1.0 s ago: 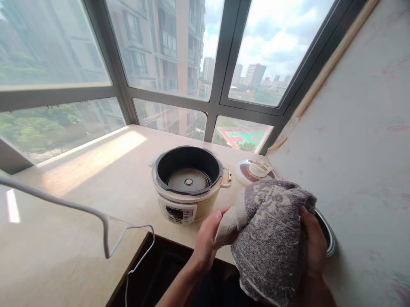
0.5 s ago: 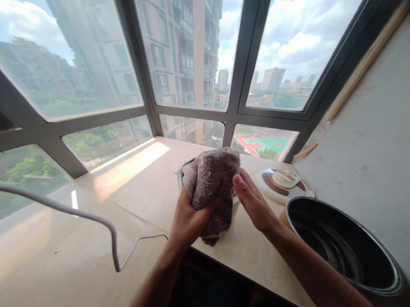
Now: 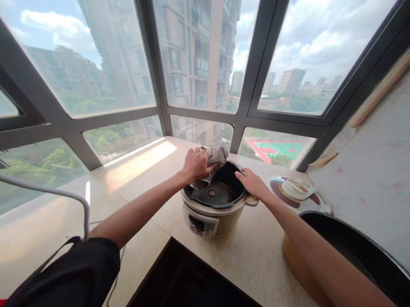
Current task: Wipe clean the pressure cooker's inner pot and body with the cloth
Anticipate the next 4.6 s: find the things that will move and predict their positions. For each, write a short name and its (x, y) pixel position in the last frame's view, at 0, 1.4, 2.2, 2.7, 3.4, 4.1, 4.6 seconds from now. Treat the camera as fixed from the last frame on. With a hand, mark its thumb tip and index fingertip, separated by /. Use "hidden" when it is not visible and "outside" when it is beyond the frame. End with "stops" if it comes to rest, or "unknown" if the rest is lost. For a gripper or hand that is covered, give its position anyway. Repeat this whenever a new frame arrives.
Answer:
gray-brown cloth: (213, 162) (199, 187) (221, 178) (231, 189) (197, 181) (226, 182) (238, 185)
left hand: (215, 163)/(206, 159) (196, 189)/(201, 195) (222, 174)/(223, 170) (222, 191)/(239, 184) (197, 179)/(201, 183) (233, 176)/(234, 182) (235, 184)/(236, 183)
right hand: (236, 172)/(239, 171) (240, 178)/(240, 172) (242, 168)/(243, 173) (249, 163)/(242, 173) (240, 177)/(241, 173) stops

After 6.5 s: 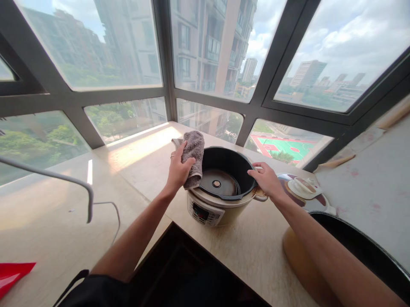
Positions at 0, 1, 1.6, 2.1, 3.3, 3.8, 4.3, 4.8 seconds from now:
gray-brown cloth: (193, 157) (244, 187) (177, 175) (181, 183) (181, 169) (181, 202) (170, 187) (156, 169)
pressure cooker body: (220, 186) (217, 181) (221, 184) (221, 184) (223, 190) (228, 191) (225, 188) (223, 191)
left hand: (194, 158)/(186, 142) (234, 218)/(246, 203) (176, 184)/(169, 168) (182, 168)/(185, 173) (178, 170)/(180, 172) (183, 212)/(175, 202) unknown
right hand: (249, 171)/(251, 166) (255, 166)/(251, 168) (257, 167)/(251, 167) (250, 167)/(251, 167) (239, 168)/(240, 154) (241, 165)/(234, 156) (237, 161)/(239, 156) (238, 163)/(239, 157)

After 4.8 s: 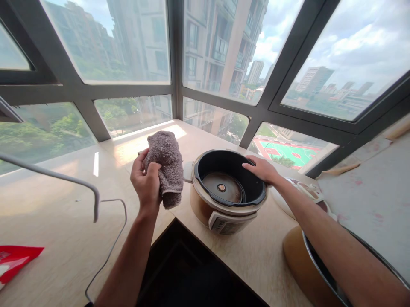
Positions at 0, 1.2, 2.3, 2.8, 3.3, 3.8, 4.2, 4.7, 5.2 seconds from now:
gray-brown cloth: (165, 165) (203, 149) (185, 158) (181, 172) (188, 160) (196, 164) (209, 189) (200, 180) (199, 168)
pressure cooker body: (226, 190) (227, 191) (226, 195) (227, 194) (227, 188) (229, 183) (230, 182) stops
left hand: (162, 164)/(153, 149) (210, 149)/(209, 148) (186, 158)/(185, 150) (190, 187)/(183, 168) (193, 172)/(188, 157) (204, 167)/(193, 152) (217, 191)/(200, 171) (204, 176)/(187, 163) (206, 166)/(185, 155)
right hand: (243, 164)/(244, 158) (244, 164)/(244, 158) (242, 161)/(241, 162) (242, 161)/(243, 164) (249, 162)/(249, 166) (257, 160)/(258, 167) (257, 162)/(259, 168) (259, 166)/(260, 169) (261, 168)/(264, 169)

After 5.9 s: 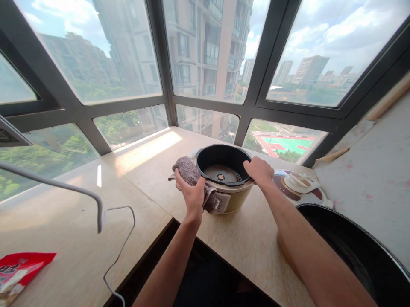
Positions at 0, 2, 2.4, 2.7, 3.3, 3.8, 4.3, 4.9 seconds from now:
gray-brown cloth: (193, 178) hidden hidden (190, 180) (205, 183) (196, 174) (198, 183) (203, 180)
right hand: (248, 163)/(251, 164) (250, 163)/(251, 164) (252, 162)/(252, 163) (252, 162)/(252, 164) (252, 162)/(253, 167) (255, 163)/(256, 169) (255, 164)/(259, 170) (259, 165)/(263, 174)

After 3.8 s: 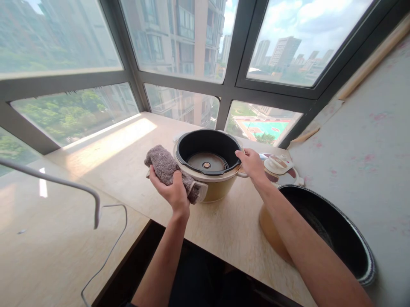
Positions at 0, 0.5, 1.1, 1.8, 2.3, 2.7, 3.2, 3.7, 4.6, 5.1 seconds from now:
gray-brown cloth: (170, 170) (175, 180) (180, 176) (189, 187) (157, 177) (158, 167) (178, 197) (168, 195) (155, 197) (160, 198)
pressure cooker body: (208, 165) (207, 166) (210, 163) hidden hidden (201, 168) (203, 169) (199, 170) (190, 174) (190, 175)
left hand: (178, 171)/(152, 165) (177, 181)/(158, 177) (190, 184)/(166, 174) (213, 193)/(184, 191) (171, 186)/(148, 178) (159, 171)/(151, 165) (197, 200)/(170, 201) (193, 203)/(162, 198) (168, 203)/(145, 199) (173, 206)/(144, 200)
right hand: (237, 151)/(239, 157) (238, 151)/(241, 158) (242, 152)/(246, 162) unknown

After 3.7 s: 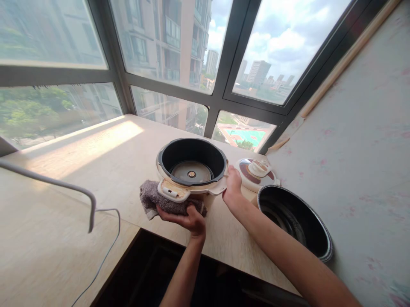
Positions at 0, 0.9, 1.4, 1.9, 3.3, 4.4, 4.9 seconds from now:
gray-brown cloth: (164, 200) (149, 203) (156, 203) (137, 187) (121, 169) (151, 198) (127, 188)
pressure cooker body: (193, 175) (185, 178) (186, 179) hidden (171, 174) (171, 172) (166, 170)
left hand: (189, 207)/(158, 203) (164, 208)/(138, 206) (169, 210)/(138, 206) (143, 191)/(130, 185) (127, 174)/(117, 169) (174, 196)/(131, 204) (145, 191)/(109, 192)
right hand: (229, 166)/(226, 166) (207, 189)/(217, 183) unknown

